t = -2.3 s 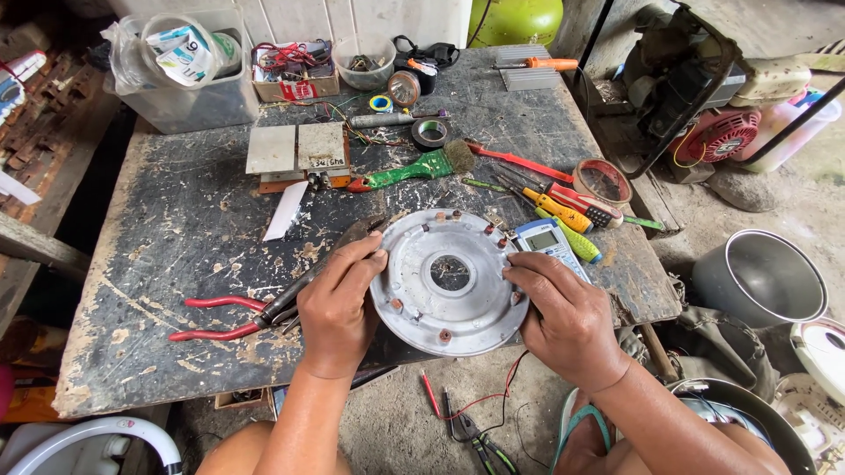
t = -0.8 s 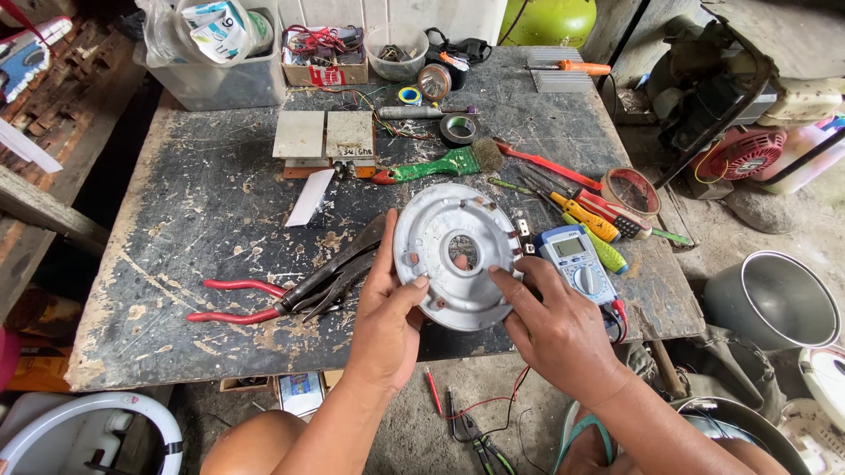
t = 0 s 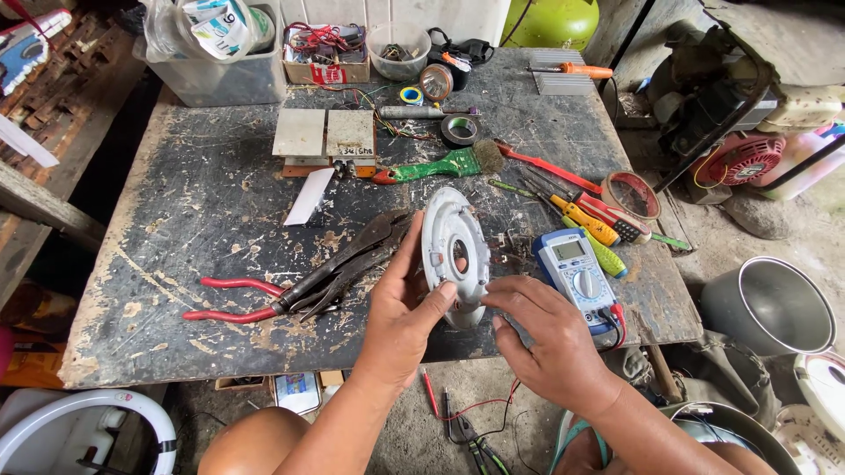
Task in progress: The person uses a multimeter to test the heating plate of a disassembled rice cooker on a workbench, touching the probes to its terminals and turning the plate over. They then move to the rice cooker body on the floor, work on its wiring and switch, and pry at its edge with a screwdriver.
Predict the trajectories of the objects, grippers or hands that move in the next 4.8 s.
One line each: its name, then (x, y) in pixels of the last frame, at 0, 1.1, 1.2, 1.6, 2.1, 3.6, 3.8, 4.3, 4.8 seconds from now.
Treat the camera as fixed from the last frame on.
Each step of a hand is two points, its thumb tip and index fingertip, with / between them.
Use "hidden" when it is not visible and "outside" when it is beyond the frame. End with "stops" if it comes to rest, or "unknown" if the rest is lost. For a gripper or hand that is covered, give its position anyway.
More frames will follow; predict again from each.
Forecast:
round metal heating plate: (456, 256) (464, 268) (459, 269) (458, 277) (454, 285) (490, 250) (487, 251) (467, 265) (465, 256)
left hand: (456, 288)/(423, 216) (424, 284)/(409, 224) (410, 279)/(403, 221) (396, 275)/(399, 219) (390, 273)/(398, 223) (460, 276)/(448, 241) (456, 274)/(445, 249) (413, 254)/(426, 260) (420, 256)/(431, 251)
right hand: (496, 326)/(487, 301) (545, 278)/(544, 267) (566, 257)/(570, 241) (547, 267)/(541, 266) (550, 267)/(529, 276) (512, 254)/(530, 225) (517, 250)/(527, 227) (514, 258)/(513, 256) (509, 271)/(514, 263)

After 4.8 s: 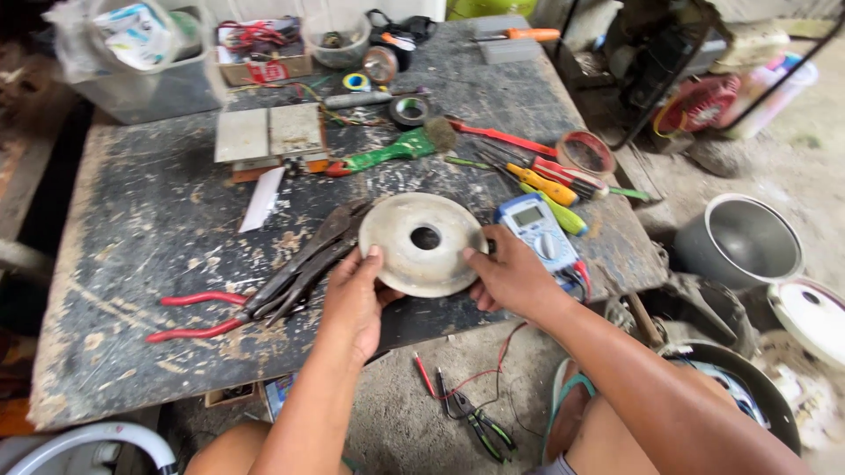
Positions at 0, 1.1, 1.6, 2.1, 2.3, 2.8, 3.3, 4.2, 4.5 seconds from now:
round metal heating plate: (422, 243) (416, 242) (419, 223) (388, 177) (356, 162) (346, 158) (422, 201) (428, 195) (426, 194)
left hand: (376, 249)/(389, 242) (384, 269)/(381, 238) (387, 243)/(381, 214) (358, 194)/(353, 175) (326, 182)/(322, 164) (303, 203)/(299, 174) (377, 224)/(374, 200) (384, 213)/(387, 199) (385, 211)/(386, 199)
right hand: (466, 251)/(473, 242) (733, 265)/(763, 225) (817, 332)/(822, 308) (789, 388)/(782, 354) (780, 411)/(796, 352) (770, 389)/(771, 358) (761, 385)/(756, 363) (761, 394)/(755, 379) (754, 390)/(750, 375)

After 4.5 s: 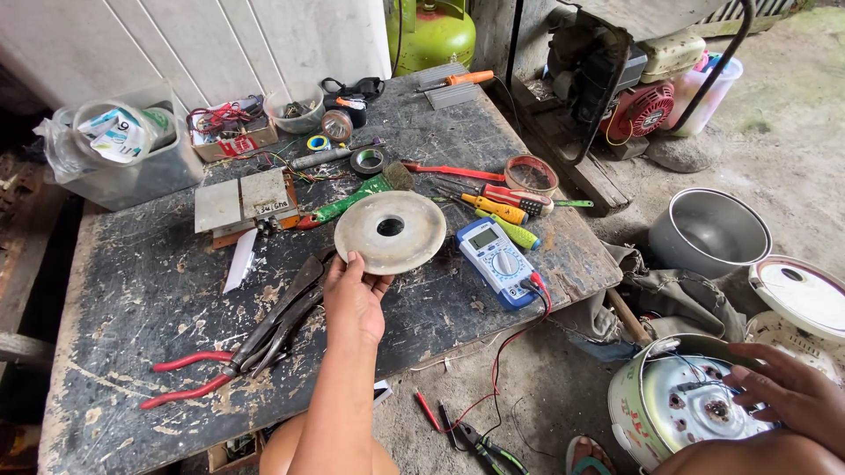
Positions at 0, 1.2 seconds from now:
right hand: (733, 367)/(730, 353) (751, 361)/(740, 349)

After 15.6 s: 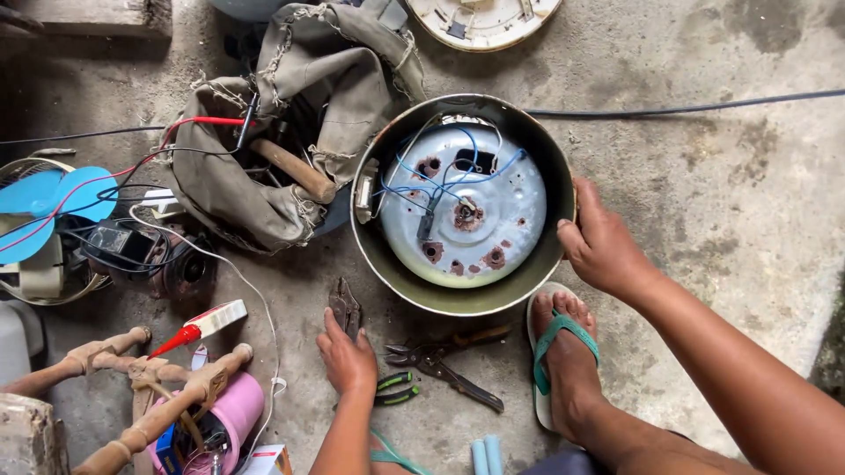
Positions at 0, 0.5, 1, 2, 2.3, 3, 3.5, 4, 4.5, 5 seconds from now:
green and white rice cooker body: (463, 205) (463, 212) (465, 207) (466, 215) (475, 233) (416, 251) (420, 247) (406, 250) (431, 198) (456, 246)
rusty locking pliers: (346, 311) (369, 332) stops
left hand: (363, 334)/(323, 312) (445, 236)/(415, 224) (326, 224)/(334, 224) (349, 195)/(342, 177) (377, 262)/(355, 212) (485, 308)/(423, 251) (466, 304)/(444, 247) (375, 339)/(336, 283) (379, 356)/(341, 303) (417, 376)/(387, 334)
right hand: (563, 223)/(568, 180) (566, 228)/(572, 183) (572, 221)/(579, 175) (568, 222)/(568, 179) (576, 232)/(572, 192) (498, 249)/(494, 225) (519, 283)/(508, 268) (425, 375)/(411, 331) (450, 373)/(427, 342) (481, 394)/(453, 358)

